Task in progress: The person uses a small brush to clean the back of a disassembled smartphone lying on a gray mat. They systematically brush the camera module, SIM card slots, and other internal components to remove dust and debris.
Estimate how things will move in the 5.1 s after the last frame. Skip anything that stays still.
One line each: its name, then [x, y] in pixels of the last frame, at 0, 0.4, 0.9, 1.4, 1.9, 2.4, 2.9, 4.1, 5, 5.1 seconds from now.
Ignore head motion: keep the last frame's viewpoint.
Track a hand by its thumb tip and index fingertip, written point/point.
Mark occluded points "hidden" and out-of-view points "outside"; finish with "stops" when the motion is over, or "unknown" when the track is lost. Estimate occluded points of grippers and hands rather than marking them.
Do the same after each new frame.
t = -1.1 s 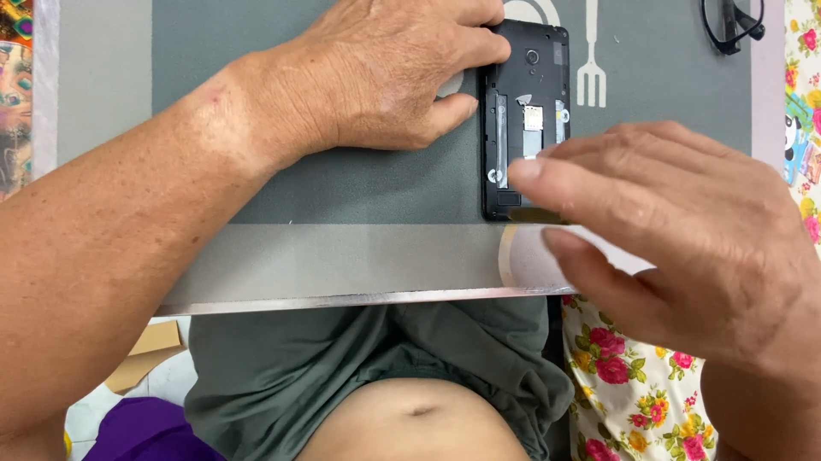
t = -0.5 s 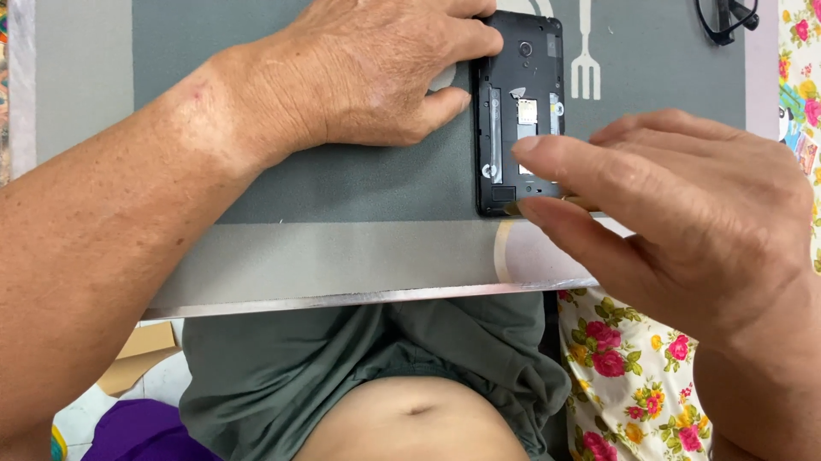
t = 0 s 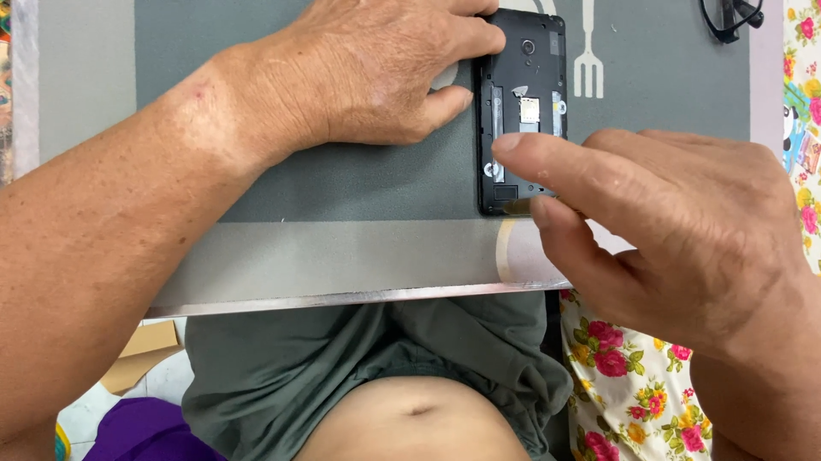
right hand: [582, 173]/[514, 151] [522, 211]/[501, 171] [562, 245]/[489, 240] [551, 203]/[505, 201] [565, 208]/[508, 200] [531, 220]/[509, 175] [525, 204]/[515, 154] [567, 191]/[501, 185] [592, 197]/[499, 204] [587, 225]/[499, 230]

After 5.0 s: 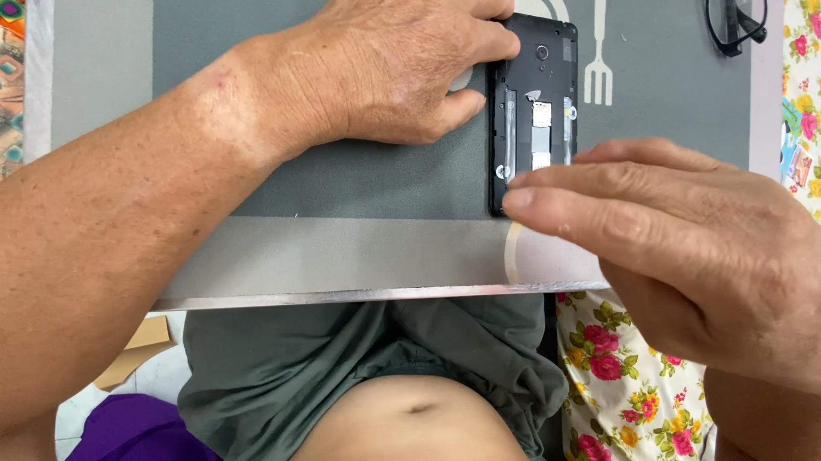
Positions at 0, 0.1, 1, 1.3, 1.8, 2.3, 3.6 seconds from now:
right hand: [613, 201]/[521, 205] [607, 228]/[520, 231] [559, 195]/[520, 189] [558, 212]/[523, 188] [551, 215]/[540, 170] [558, 212]/[531, 172] [540, 207]/[533, 171]

